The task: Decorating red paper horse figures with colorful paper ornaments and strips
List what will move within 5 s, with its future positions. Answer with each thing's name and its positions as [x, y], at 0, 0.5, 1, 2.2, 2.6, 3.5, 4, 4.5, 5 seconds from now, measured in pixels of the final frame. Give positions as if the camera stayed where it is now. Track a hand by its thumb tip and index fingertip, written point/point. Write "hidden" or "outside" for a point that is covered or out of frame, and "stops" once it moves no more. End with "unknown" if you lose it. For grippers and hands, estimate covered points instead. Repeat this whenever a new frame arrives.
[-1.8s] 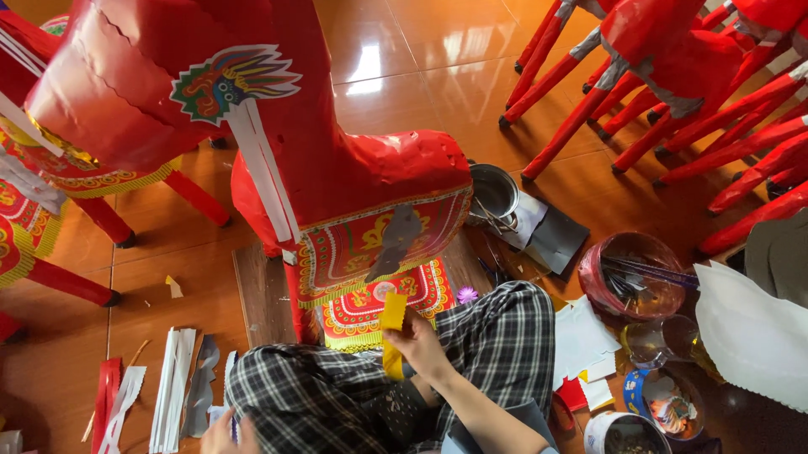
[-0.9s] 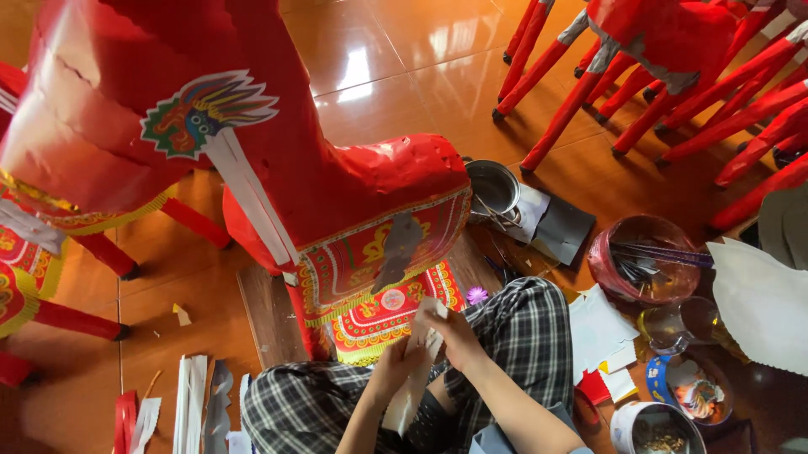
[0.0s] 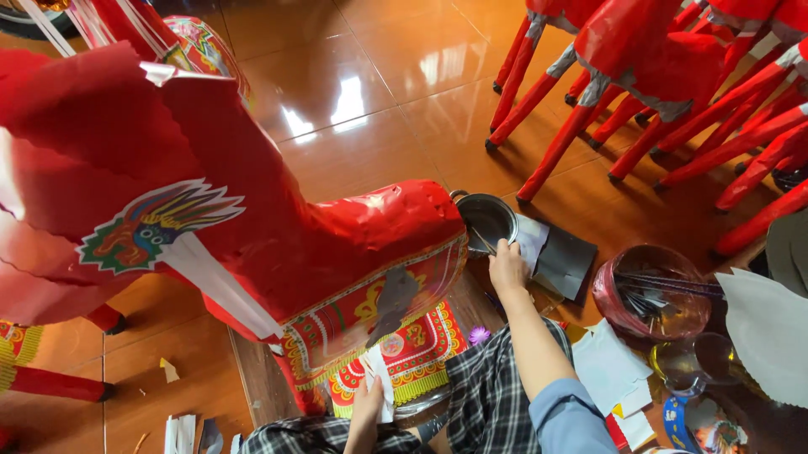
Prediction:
thin glue stick: [485, 242] [489, 223] [473, 251] [384, 384] [372, 367] [369, 366] [374, 365] [378, 418] [408, 412]
left hand: [377, 375]/[379, 372] [383, 388]/[366, 365] [371, 373]/[379, 373] [383, 383]/[376, 376] [386, 388]/[376, 378] [385, 400]/[383, 385] [384, 397]/[381, 384] [380, 395]/[380, 386] [386, 387]/[380, 377]
right hand: [491, 255]/[499, 249] [513, 251]/[504, 241] [469, 271]/[466, 269] [420, 398]/[408, 381] [407, 386]/[397, 371] [403, 378]/[392, 367] [412, 388]/[396, 372] [435, 447]/[412, 422] [457, 447]/[445, 422]

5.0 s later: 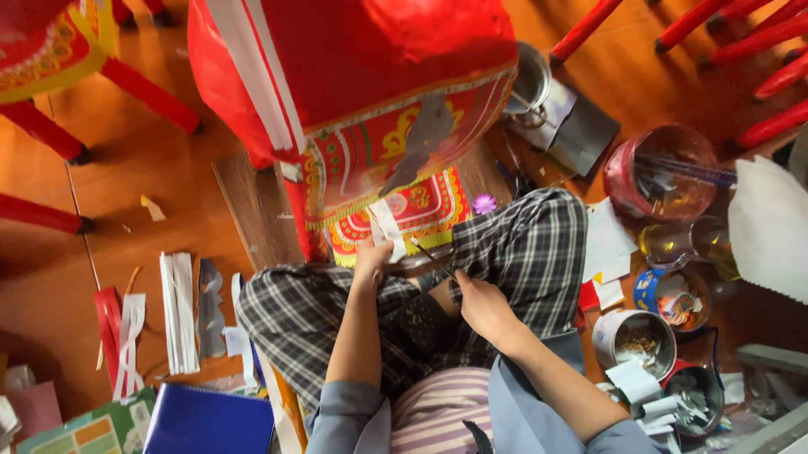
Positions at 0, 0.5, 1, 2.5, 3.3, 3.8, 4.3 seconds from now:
thin glue stick: [433, 259] [429, 239] [413, 227] [387, 233] [416, 268] hidden hidden
left hand: [396, 242]/[389, 233] [395, 235]/[388, 230] [393, 242]/[393, 234] [383, 245]/[386, 242] [369, 234]/[370, 238] [373, 240]/[373, 235] [374, 241]/[378, 233]
right hand: [469, 294]/[458, 274] [452, 269]/[451, 257] [437, 259]/[426, 239] [411, 272]/[402, 249] [454, 292]/[433, 277] [503, 257]/[489, 238] [458, 187]/[451, 188]

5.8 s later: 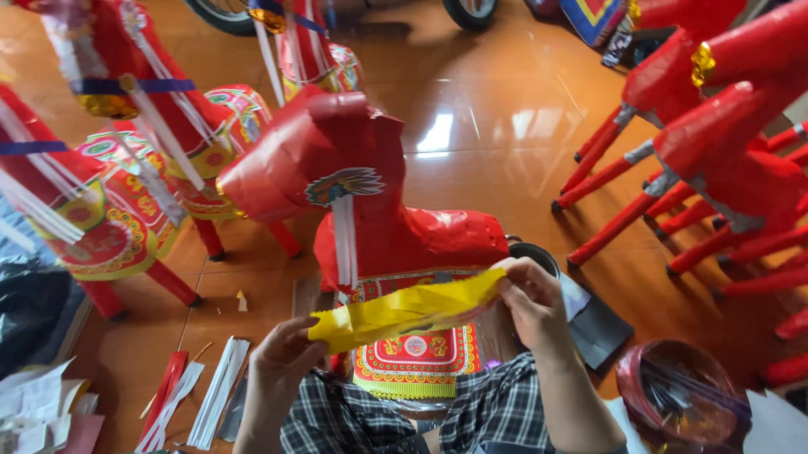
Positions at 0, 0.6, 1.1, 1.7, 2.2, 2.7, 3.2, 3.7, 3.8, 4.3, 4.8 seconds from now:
yellow serrated paper strip with white backing: [407, 310] [399, 137] [408, 87] [422, 86] [425, 97] [402, 119] [410, 123] [386, 133] [382, 133] [385, 130] [370, 134]
left hand: [322, 349]/[318, 325] [254, 161]/[249, 134] [266, 108]/[261, 74] [304, 105]/[305, 92] [310, 104]/[312, 97] [309, 107]/[313, 102] [312, 112]/[346, 105] [307, 116]/[315, 106] [304, 114]/[314, 105] [303, 113]/[311, 108] [298, 114]/[307, 105]
right hand: [502, 281]/[497, 275] [542, 113]/[542, 76] [531, 68]/[529, 36] [520, 80]/[502, 57] [520, 95]/[508, 72] [489, 145]/[482, 128] [500, 149]/[493, 132] [462, 186]/[458, 174] [455, 188]/[451, 178] [468, 167]/[466, 160] [433, 189]/[430, 181]

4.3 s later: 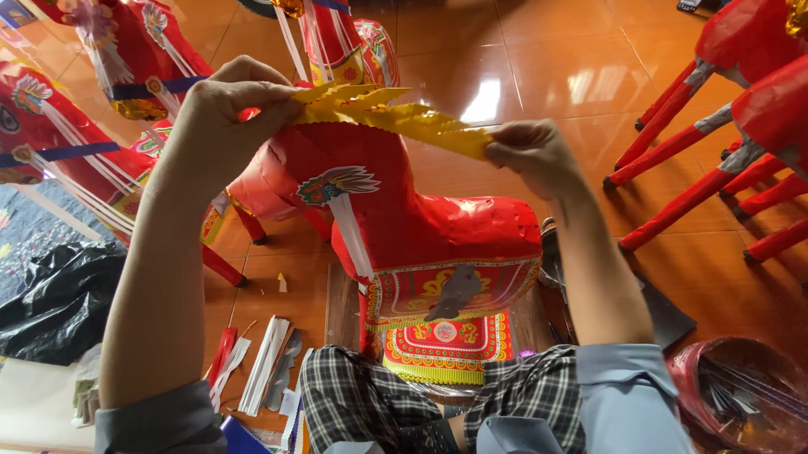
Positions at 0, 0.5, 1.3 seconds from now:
right hand: [489, 150]/[487, 142] [452, 175]/[449, 166] [415, 188]/[414, 180]

